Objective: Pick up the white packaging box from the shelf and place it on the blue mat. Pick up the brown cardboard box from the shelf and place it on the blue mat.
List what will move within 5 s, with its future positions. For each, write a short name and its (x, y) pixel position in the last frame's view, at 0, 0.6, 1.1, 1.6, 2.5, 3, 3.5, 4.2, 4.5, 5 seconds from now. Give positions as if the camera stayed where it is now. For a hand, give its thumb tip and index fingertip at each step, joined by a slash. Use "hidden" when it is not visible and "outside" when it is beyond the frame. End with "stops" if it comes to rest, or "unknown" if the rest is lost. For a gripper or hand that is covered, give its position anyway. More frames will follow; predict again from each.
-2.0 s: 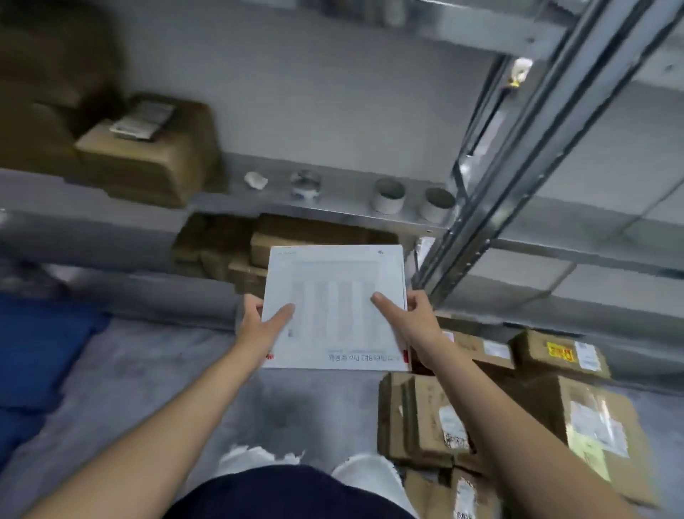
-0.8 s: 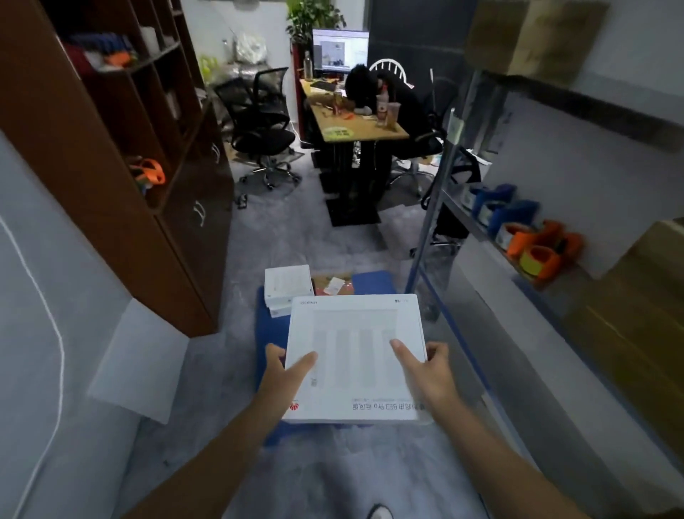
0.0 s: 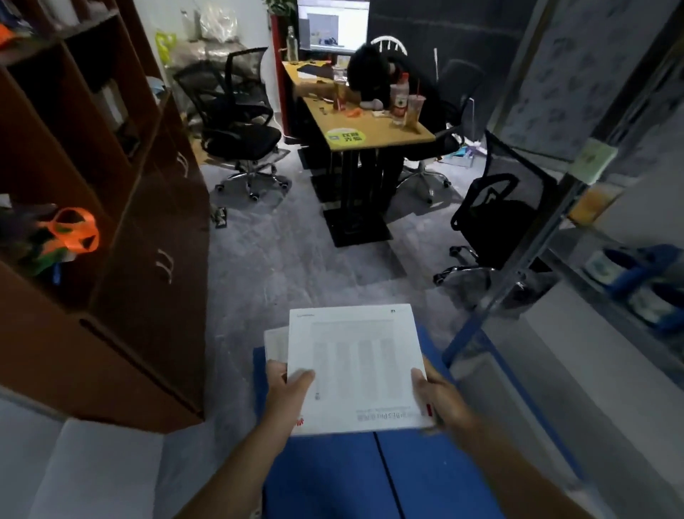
white packaging box: (358, 369) (369, 338) (367, 339) (361, 342) stops
left hand: (310, 370)/(294, 369) (344, 351)/(334, 342) (350, 350)/(336, 341) (350, 359)/(340, 343) (400, 225)/(384, 179) outside unknown
right hand: (414, 370)/(411, 349) (403, 341)/(401, 331) (394, 347)/(394, 339) (390, 354)/(390, 342) (419, 226)/(419, 180) outside unknown

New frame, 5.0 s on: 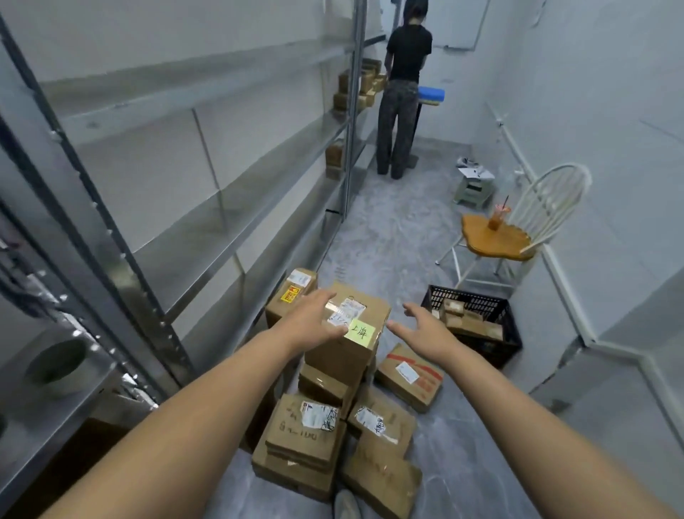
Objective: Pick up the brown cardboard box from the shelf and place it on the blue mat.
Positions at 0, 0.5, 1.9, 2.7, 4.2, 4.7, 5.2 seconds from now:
brown Midea kettle box with yellow note: (347, 332) (352, 317) (188, 473) hidden hidden hidden hidden
left hand: (349, 329)/(337, 291) (349, 299)/(327, 283) outside unknown
right hand: (384, 323)/(402, 303) (377, 305)/(383, 311) (196, 474)/(214, 402) unknown

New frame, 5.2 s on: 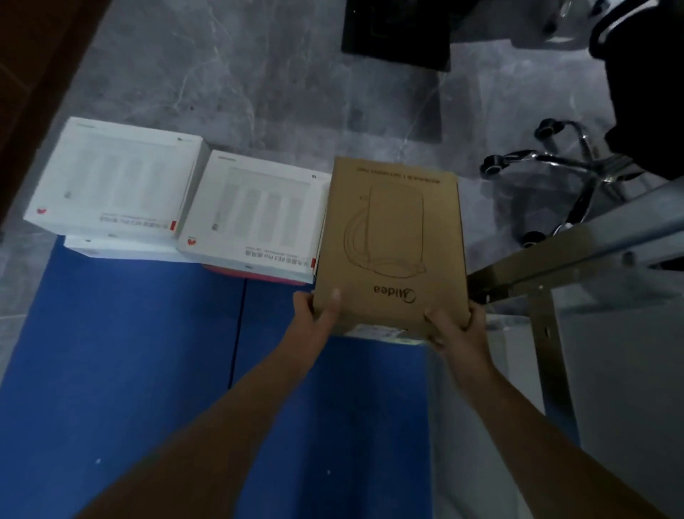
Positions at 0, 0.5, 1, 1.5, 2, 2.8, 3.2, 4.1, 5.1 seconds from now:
brown Midea kettle box with yellow note: (393, 246) (387, 245) (384, 259) stops
left hand: (343, 293)/(330, 300) (330, 303)/(317, 300) unknown
right hand: (427, 309)/(454, 293) (404, 322)/(439, 305) unknown

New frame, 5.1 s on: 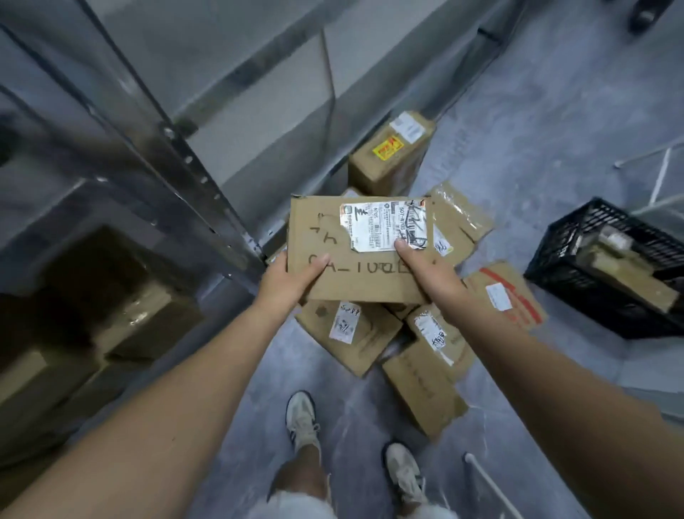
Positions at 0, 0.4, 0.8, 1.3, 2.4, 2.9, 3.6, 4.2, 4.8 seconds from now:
small cardboard box with handwriting and torn label: (360, 248) (280, 409) outside hidden outside outside outside stops
left hand: (327, 256)/(314, 254) (221, 506)/(208, 490) unknown
right hand: (395, 242)/(400, 241) (349, 443)/(349, 371) unknown

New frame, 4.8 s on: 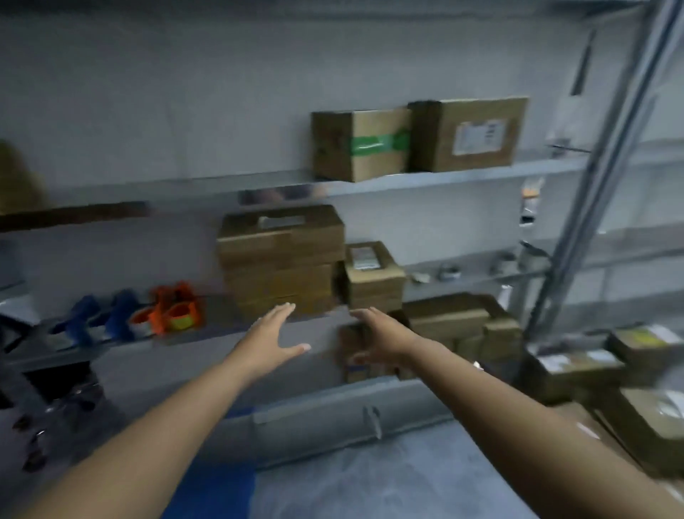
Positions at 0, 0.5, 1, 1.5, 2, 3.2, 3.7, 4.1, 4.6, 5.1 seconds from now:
wide cardboard box with 8825 label: (586, 430) (586, 430) (586, 430) (586, 430) (598, 441) (621, 364) (525, 357) (380, 429) outside outside
left hand: (311, 345)/(294, 301) outside/(671, 337) outside (641, 379)/(631, 368) (581, 428)/(562, 403) (588, 363)/(560, 356) (502, 367)/(488, 380) (363, 477)/outside outside outside
right hand: (350, 360)/(352, 310) outside outside (673, 408)/outside (611, 455)/(618, 475) (655, 369)/(675, 373) (547, 348)/(543, 337) (395, 395)/(383, 368) (224, 480)/(217, 448) (154, 486)/(139, 481)

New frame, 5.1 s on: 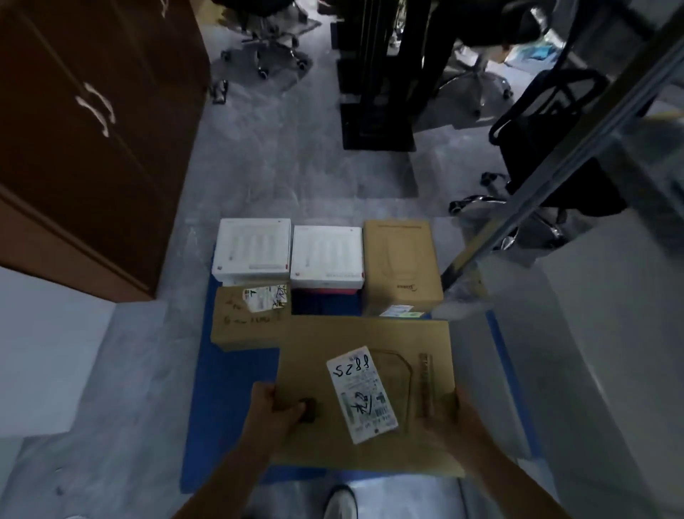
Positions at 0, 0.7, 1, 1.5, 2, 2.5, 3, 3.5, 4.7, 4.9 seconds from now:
wide cardboard box with 8825 label: (366, 394) (319, 343) (312, 326) (313, 318) (308, 321) (308, 321) (308, 321) hidden hidden hidden
left hand: (299, 407)/(279, 399) (277, 352)/(267, 343) (272, 341)/(258, 326) (281, 335)/(264, 319) (308, 298)/(299, 267) outside unknown
right hand: (426, 424)/(433, 389) (364, 361)/(366, 345) (355, 333)/(358, 321) (346, 341)/(354, 320) (327, 293)/(341, 268) outside unknown

